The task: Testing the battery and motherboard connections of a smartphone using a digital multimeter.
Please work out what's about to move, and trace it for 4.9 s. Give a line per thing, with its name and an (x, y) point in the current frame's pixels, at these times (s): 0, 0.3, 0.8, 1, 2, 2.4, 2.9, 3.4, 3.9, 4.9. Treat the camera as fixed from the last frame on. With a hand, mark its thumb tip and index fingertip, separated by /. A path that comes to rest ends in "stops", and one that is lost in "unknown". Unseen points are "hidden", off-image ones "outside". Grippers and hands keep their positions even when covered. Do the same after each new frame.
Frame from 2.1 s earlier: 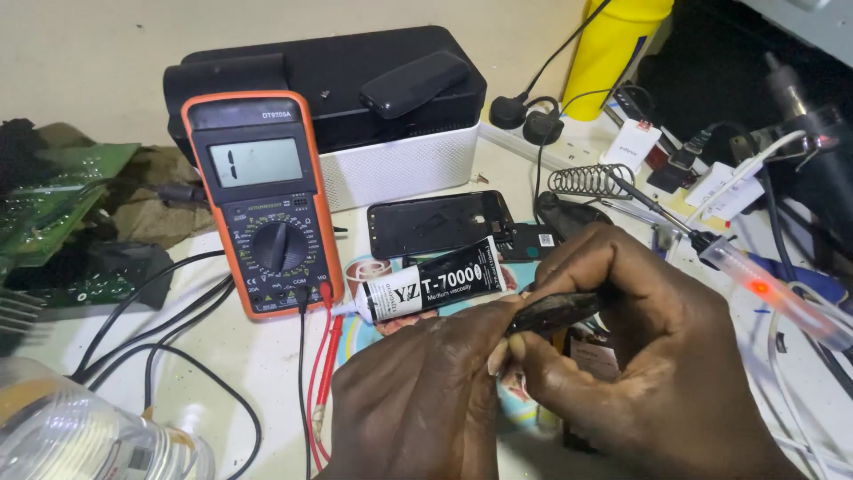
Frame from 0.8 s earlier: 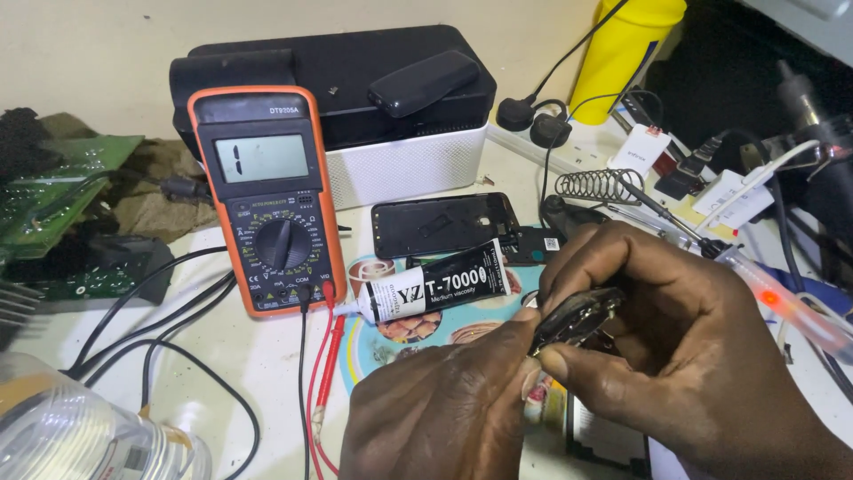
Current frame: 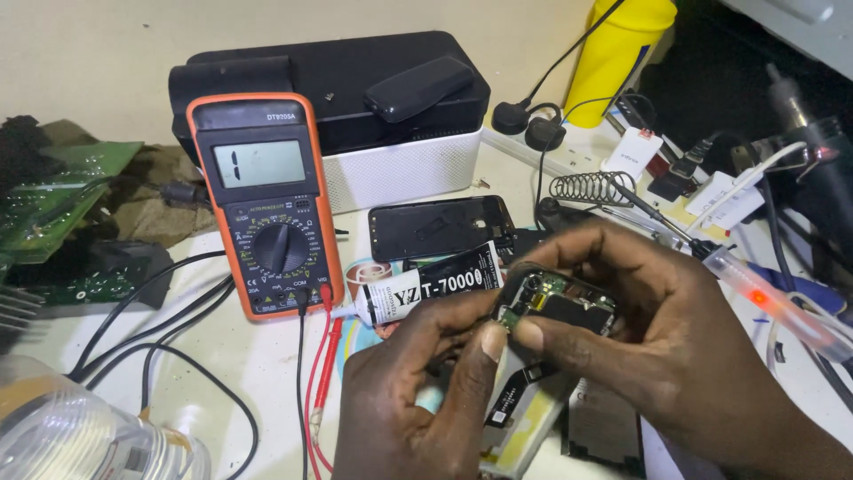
opened smartphone with exposed motherboard: (533, 376) (540, 383) (556, 396) (559, 398) (522, 355) (528, 359) (531, 360) (532, 360) (518, 385) (529, 372)
metal tweezers: hidden hidden hidden hidden (560, 306) (555, 322) (554, 323) (554, 325) (566, 260) (558, 251)
left hand: (496, 333)/(507, 302) (489, 323)/(505, 305) (504, 334)/(513, 325) (505, 337)/(514, 331) (515, 344)/(516, 305) (516, 355)/(516, 311) (518, 357)/(517, 313) (517, 361)/(519, 315) (474, 329)/(484, 321) (466, 306)/(492, 299)
right hand: (513, 329)/(517, 283) (561, 288)/(513, 263) (585, 275)/(530, 266) (585, 273)/(529, 270) (587, 298)/(625, 265) (577, 318)/(619, 300) (580, 313)/(620, 295) (579, 313)/(613, 295) (590, 262)/(618, 242) (560, 265)/(587, 245)

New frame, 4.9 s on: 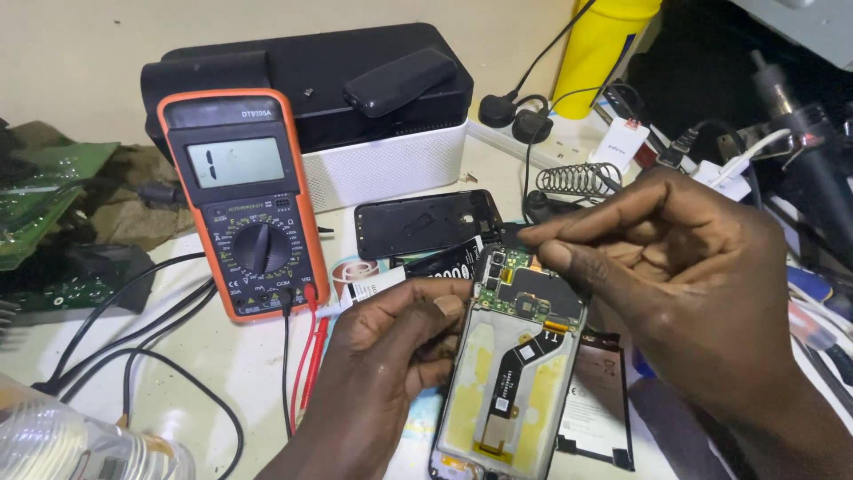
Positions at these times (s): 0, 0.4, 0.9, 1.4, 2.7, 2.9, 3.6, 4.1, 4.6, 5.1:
opened smartphone with exposed motherboard: (513, 368) (517, 359) (518, 362) (500, 363) (516, 356) (503, 362) (571, 322) (563, 322) (561, 325) (552, 321)
left hand: (451, 303)/(477, 295) (480, 319)/(513, 309) (490, 321)/(525, 291) (464, 303)/(495, 314) (473, 327)/(487, 325) (459, 316)/(456, 344) (497, 355)/(517, 335) (513, 371)/(505, 345) (520, 382)/(509, 352) (520, 391)/(499, 357)
right hand: (542, 260)/(569, 239) (556, 240)/(582, 226) (558, 241)/(582, 226) (538, 257)/(569, 241) (555, 242)/(581, 229) (546, 248)/(573, 236) (620, 181)/(654, 176) (617, 191)/(647, 185) (611, 190)/(645, 185) (603, 200)/(632, 192)

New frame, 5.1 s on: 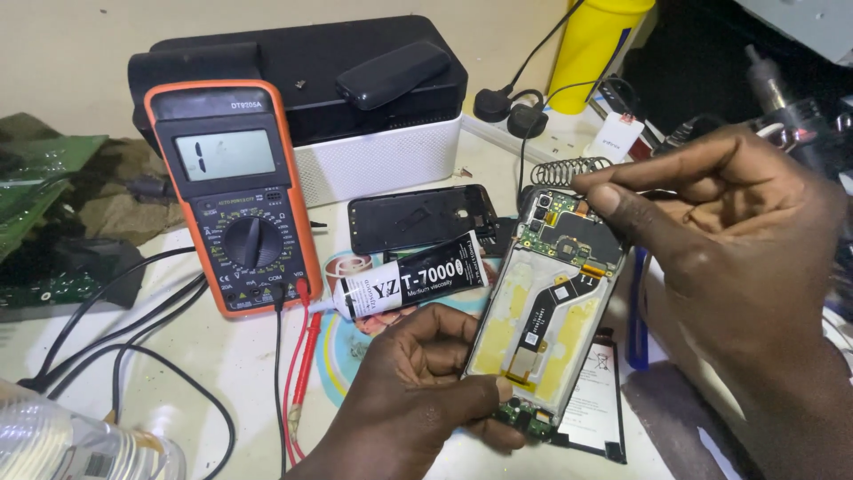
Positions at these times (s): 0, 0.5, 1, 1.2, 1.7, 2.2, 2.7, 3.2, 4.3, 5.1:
opened smartphone with exposed motherboard: (546, 316) (559, 307) (548, 305) (549, 301) (484, 394) (455, 468) (434, 425) (460, 368) stops
metal tweezers: hidden hidden hidden hidden hidden (489, 323) (562, 307) (573, 319) stops
red multimeter probe: (308, 359) (308, 359) (308, 359) (308, 359) (308, 359) (308, 359) (308, 359) (308, 359) hidden outside
left hand: (514, 386)/(494, 352) (527, 403)/(507, 344) (503, 403)/(502, 341) (510, 402)/(504, 344) (480, 358)/(490, 359) (460, 438)/(461, 447) (425, 383)/(430, 395) (446, 333)/(449, 306) (284, 386)/(312, 359) (335, 269)/(337, 247)
right hand: (598, 194)/(627, 186) (611, 183)/(647, 174) (614, 184)/(652, 178) (618, 181)/(657, 169) (549, 235)/(573, 220) (473, 331)/(462, 319) (601, 354)/(588, 341) outside (673, 458)/(658, 448) outside/(638, 428)

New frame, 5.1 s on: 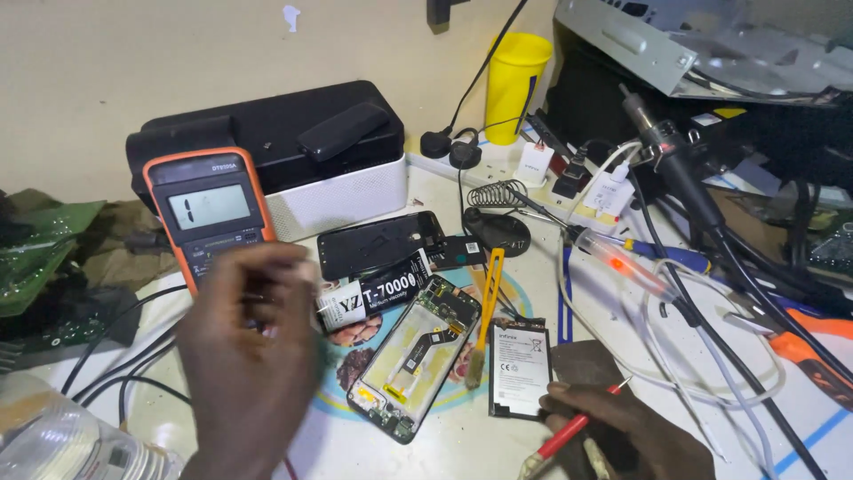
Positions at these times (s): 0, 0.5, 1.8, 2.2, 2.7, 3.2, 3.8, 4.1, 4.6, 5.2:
red multimeter probe: (564, 436) (489, 359) (504, 315) (502, 322) (504, 325) (504, 325) (506, 322) (507, 318) (493, 315) (485, 347)
black multimeter probe: (586, 440) (515, 344) (527, 297) (520, 302) (526, 308) (523, 304) (517, 304) (517, 304) (512, 307) (495, 353)
left hand: (301, 273)/(301, 257) (240, 278)/(224, 256) (225, 256)/(212, 272) (239, 263)/(241, 295) (248, 275)/(241, 287) (252, 278)/(239, 284) (219, 264)/(227, 293) (233, 264)/(235, 292) (253, 257)/(191, 270) (465, 364)/(472, 323)
right hand: outside/(565, 386) (480, 348)/(469, 315) (499, 296)/(480, 278) (492, 302)/(473, 286) (494, 305)/(474, 287) (493, 304)/(474, 288) (488, 304)/(473, 287) (488, 305)/(470, 281) (482, 325)/(468, 260) (461, 364)/(444, 318)

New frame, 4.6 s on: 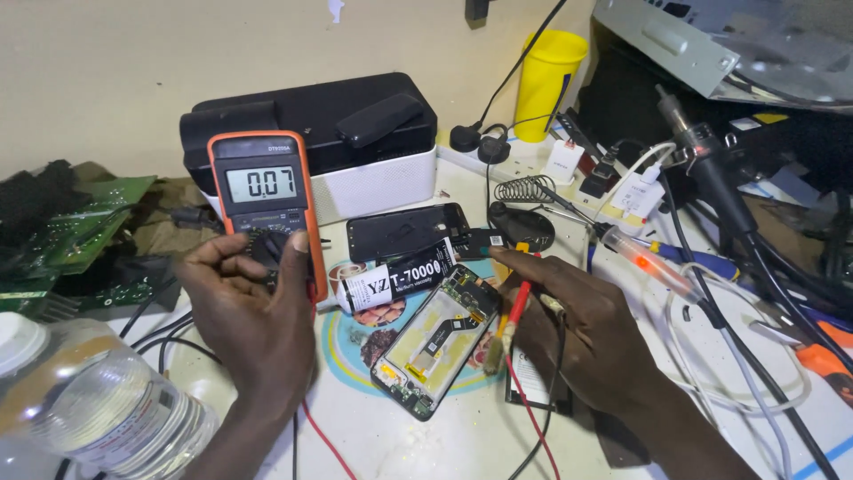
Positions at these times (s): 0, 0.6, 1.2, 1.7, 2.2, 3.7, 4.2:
red multimeter probe: (517, 307) (504, 333) (472, 331) (480, 289) (516, 312) (518, 284) (518, 286)
black multimeter probe: (541, 296) (524, 340) (545, 307) (552, 282) (628, 334) (599, 314) (596, 313)
left hand: (295, 237)/(239, 245) (492, 348)/(502, 308) (468, 349)/(472, 319) (478, 290)/(481, 287) (519, 316)/(516, 310) (523, 291)/(528, 295) (521, 287)/(520, 294)
right hand: (509, 312)/(499, 250) (487, 348)/(472, 305) (518, 296)/(499, 272) (539, 284)/(516, 260) (580, 336)/(572, 298) (600, 305)/(597, 317) (595, 309)/(584, 319)

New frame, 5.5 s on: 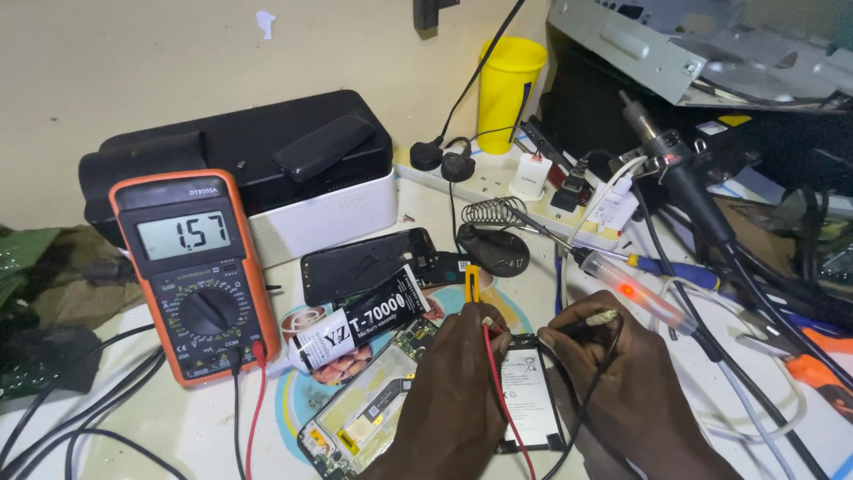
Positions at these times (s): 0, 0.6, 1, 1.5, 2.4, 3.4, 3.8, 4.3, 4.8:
left hand: (506, 349)/(505, 332) (504, 335)/(500, 341) (502, 334)/(497, 335) (480, 376)/(493, 335) (487, 354)/(498, 335) (492, 352)/(498, 337) (499, 342)/(500, 343) (484, 358)/(496, 339) (487, 362)/(497, 344)

